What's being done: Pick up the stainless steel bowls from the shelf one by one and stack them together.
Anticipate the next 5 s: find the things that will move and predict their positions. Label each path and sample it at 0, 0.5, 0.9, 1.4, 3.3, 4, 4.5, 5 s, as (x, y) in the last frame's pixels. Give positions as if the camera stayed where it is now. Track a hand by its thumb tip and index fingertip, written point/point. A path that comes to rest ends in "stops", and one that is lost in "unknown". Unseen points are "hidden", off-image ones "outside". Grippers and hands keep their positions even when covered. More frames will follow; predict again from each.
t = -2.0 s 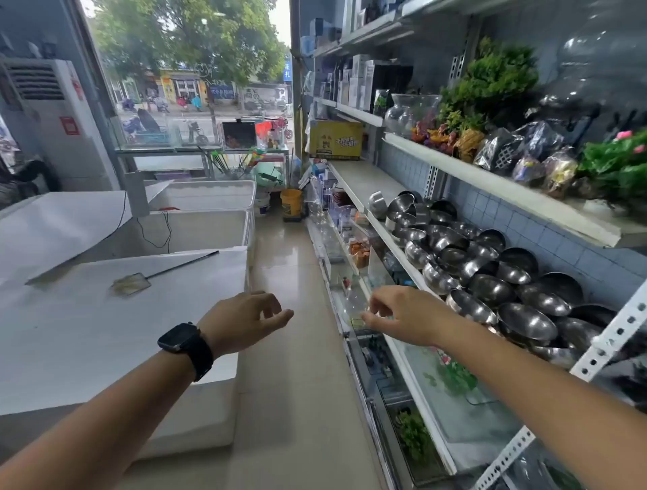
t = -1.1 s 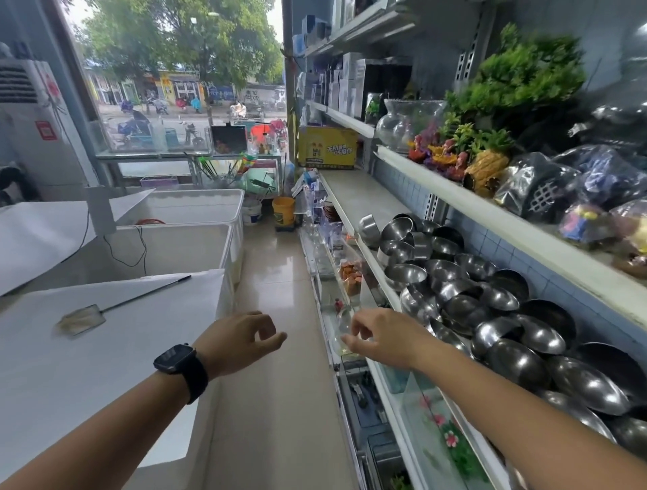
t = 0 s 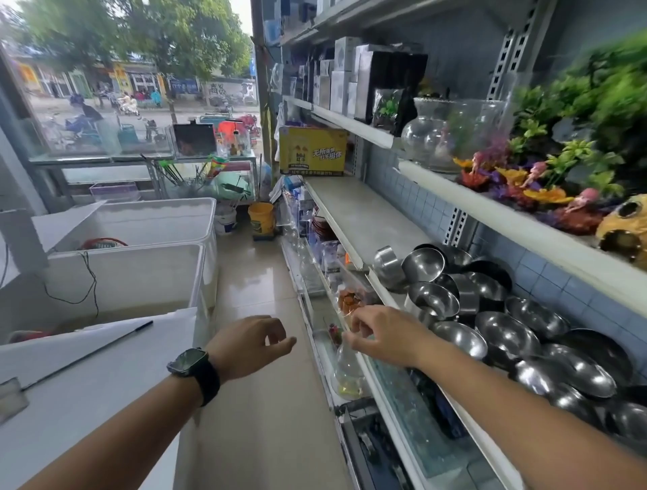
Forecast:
left hand: (296, 337)/(282, 344) (315, 278)/(305, 285) (311, 249)/(302, 258) (308, 230)/(303, 238) (394, 231)/(384, 238) (385, 251)/(396, 251) (398, 247)/(389, 263) (387, 252)/(380, 268)
right hand: (342, 334)/(359, 336) (349, 280)/(361, 283) (336, 257)/(347, 259) (331, 232)/(342, 236) (420, 254)/(429, 268) (429, 260)/(437, 276) (433, 259)/(431, 264) (439, 263)/(445, 273)

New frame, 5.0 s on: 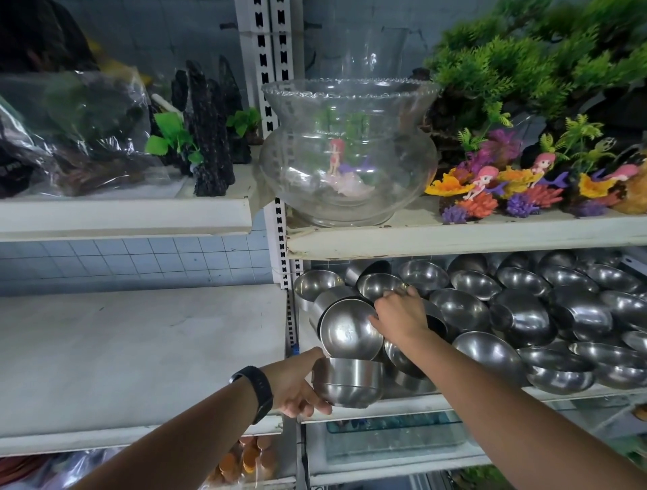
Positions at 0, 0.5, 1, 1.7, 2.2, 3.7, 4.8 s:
stainless steel bowl: (347, 382) (337, 387) (302, 374) (279, 364) (265, 363) (226, 377) (212, 385)
stainless steel bowl: (350, 329) (345, 330) (348, 320) (353, 312) (339, 333) (299, 341) (254, 354)
left hand: (325, 368)/(326, 391) (316, 364)/(318, 395) (273, 348)/(284, 359) (242, 342)/(258, 339) (226, 349)/(243, 342) (193, 355)/(209, 367) (188, 360)/(204, 347)
right hand: (373, 310)/(384, 313) (372, 308)/(378, 309) (378, 306)/(394, 314) (376, 302)/(367, 305) (365, 314)/(352, 322) (324, 327)/(321, 328) (285, 330)/(276, 330)

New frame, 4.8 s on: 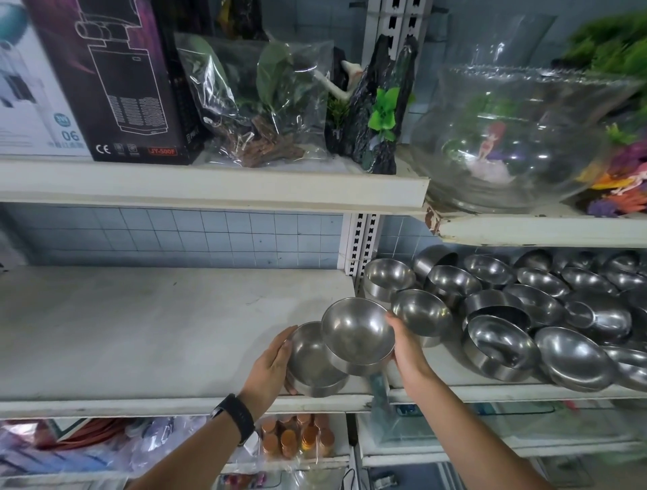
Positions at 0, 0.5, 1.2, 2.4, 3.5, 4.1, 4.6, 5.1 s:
stainless steel bowl: (312, 362) (311, 376) (319, 384) (312, 387) stops
stainless steel bowl: (357, 334) (330, 337) (317, 345) (310, 349) (324, 346) stops
left hand: (287, 337)/(300, 326) (285, 335)/(301, 329) (279, 331)/(299, 341) (275, 326)/(291, 331) (302, 283)/(288, 284) (418, 302)/(390, 303) (448, 305)/(420, 303) (425, 304)/(398, 312)
right hand: (387, 313)/(375, 313) (363, 313)/(355, 309) (351, 324)/(345, 321) (345, 328)/(336, 324) (387, 290)/(398, 293) (519, 342)/(538, 353) (551, 335)/(563, 334) (544, 340)/(560, 338)

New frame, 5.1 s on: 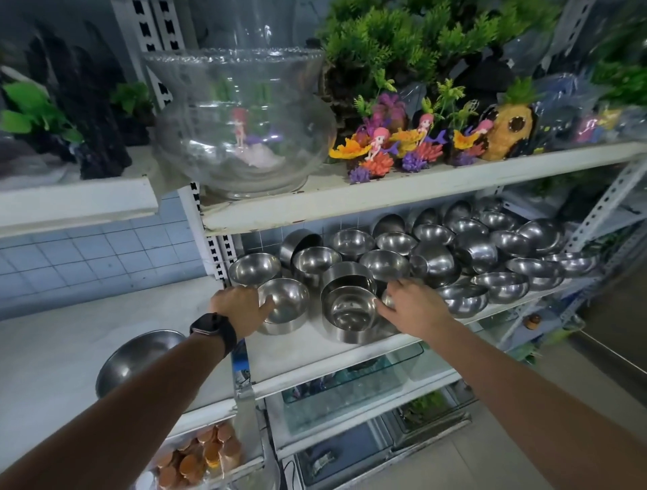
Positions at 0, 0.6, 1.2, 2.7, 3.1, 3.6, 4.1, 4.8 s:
stainless steel bowl: (282, 305) (282, 305) (278, 307) (257, 305) (245, 291) (206, 296) (150, 309) (126, 340)
stainless steel bowl: (351, 313) (351, 313) (350, 313) (329, 318) (330, 318) (309, 304) (277, 288) (244, 286)
left hand: (272, 293)/(250, 307) (268, 295)/(253, 306) (252, 309)/(249, 310) (231, 285)/(236, 293) (211, 275)/(225, 278) (169, 278)/(183, 290) (101, 298)/(121, 324) (64, 336)/(91, 355)
right hand: (374, 299)/(393, 293) (369, 300)/(384, 292) (370, 303)/(380, 296) (349, 305)/(350, 297) (355, 306)/(354, 297) (333, 287)/(335, 280) (302, 270)/(300, 265) (267, 267)/(266, 258)

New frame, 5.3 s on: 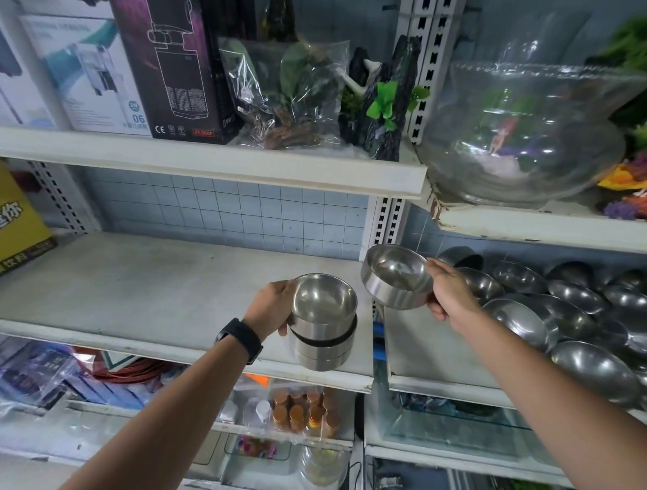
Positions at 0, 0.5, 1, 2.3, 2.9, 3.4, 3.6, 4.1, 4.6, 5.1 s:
stainless steel bowl: (322, 305) (320, 314) (322, 331) stops
stainless steel bowl: (397, 276) (360, 282) (331, 289) (323, 296) stops
left hand: (291, 282)/(301, 301) (293, 286)/(296, 309) (290, 281)/(299, 311) (284, 268)/(297, 297) (285, 271)/(296, 298) (285, 272)/(302, 294) (289, 268)/(303, 292) (293, 269)/(302, 285) (337, 243)/(323, 248) (480, 290)/(449, 296)
right hand: (429, 266)/(425, 258) (392, 261)/(387, 256) (366, 263)/(358, 261) (357, 276)/(349, 294) (356, 277)/(348, 286) (355, 275)/(352, 277) (357, 278)/(351, 280) (354, 275)/(342, 281) (419, 276)/(433, 281) (580, 337)/(598, 342)

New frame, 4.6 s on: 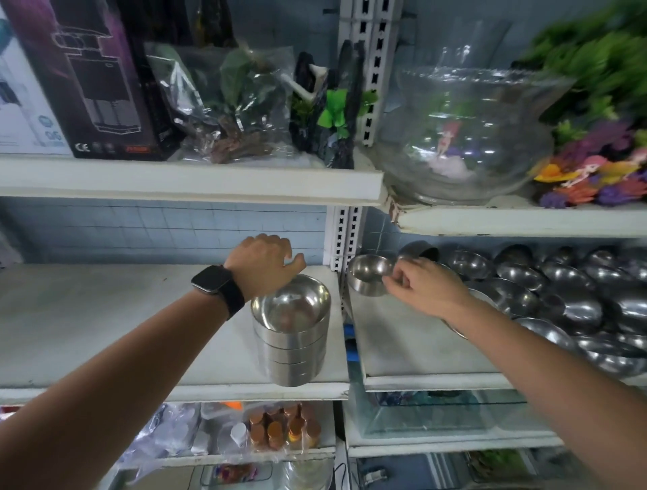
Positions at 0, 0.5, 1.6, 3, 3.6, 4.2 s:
stainless steel bowl: (475, 307) (475, 307) (475, 307) (465, 334) (443, 303) (417, 310)
stainless steel bowl: (547, 336) (547, 336) (547, 336) (547, 348) (541, 314) (513, 327)
left hand: (300, 253)/(286, 259) (441, 284)/(414, 293) (473, 306)/(485, 276) (468, 302)/(473, 298) (425, 276)/(427, 282) (390, 288)/(391, 300)
right hand: (384, 277)/(398, 280) (531, 317)/(545, 319) (590, 341)/(630, 375) (582, 354)/(580, 342) (580, 317)/(561, 323) (551, 325)/(527, 338)

